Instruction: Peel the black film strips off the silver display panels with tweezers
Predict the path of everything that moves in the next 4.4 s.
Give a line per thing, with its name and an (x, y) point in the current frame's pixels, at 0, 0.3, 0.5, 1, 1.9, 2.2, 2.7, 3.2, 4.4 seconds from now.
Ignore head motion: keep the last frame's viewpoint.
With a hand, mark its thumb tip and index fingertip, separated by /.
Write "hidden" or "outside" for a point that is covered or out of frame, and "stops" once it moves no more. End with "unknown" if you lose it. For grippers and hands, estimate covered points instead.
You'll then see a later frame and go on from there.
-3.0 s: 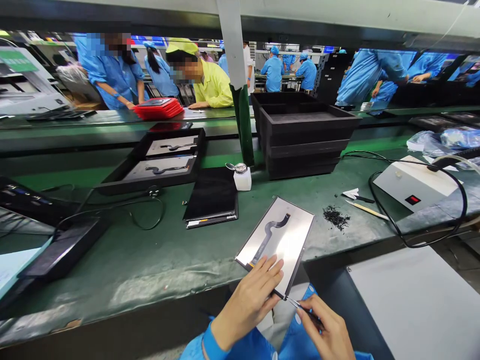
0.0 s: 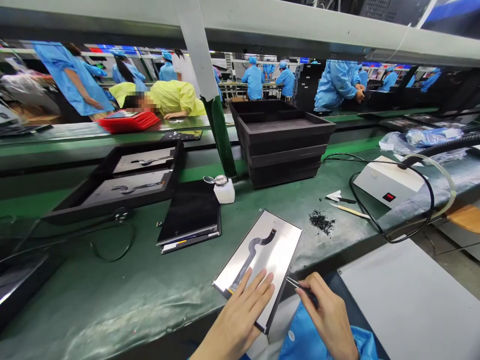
left hand: (246, 309)/(278, 286) (246, 310)/(277, 286) (248, 310)/(277, 285) (246, 312)/(277, 287) (246, 312)/(276, 286) (245, 314)/(276, 287) (245, 314)/(277, 287) (247, 318)/(280, 283) (268, 304)/(284, 269)
right hand: (300, 287)/(297, 292) (299, 286)/(297, 294) (299, 286)/(297, 296) (294, 283)/(299, 298) (298, 283)/(297, 290) (298, 281)/(299, 293) (290, 282)/(302, 292) (291, 280)/(298, 292) (294, 276)/(302, 295)

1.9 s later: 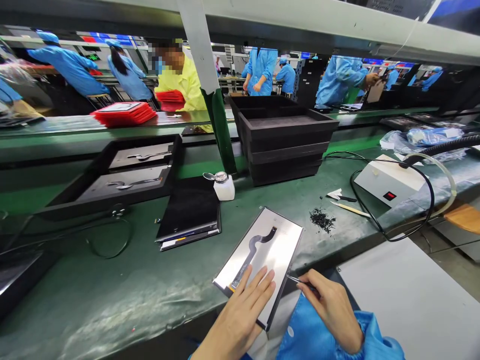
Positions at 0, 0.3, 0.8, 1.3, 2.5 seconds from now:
left hand: (246, 309)/(277, 284) (246, 311)/(277, 285) (245, 311)/(278, 284) (247, 315)/(280, 281) (268, 301)/(285, 267)

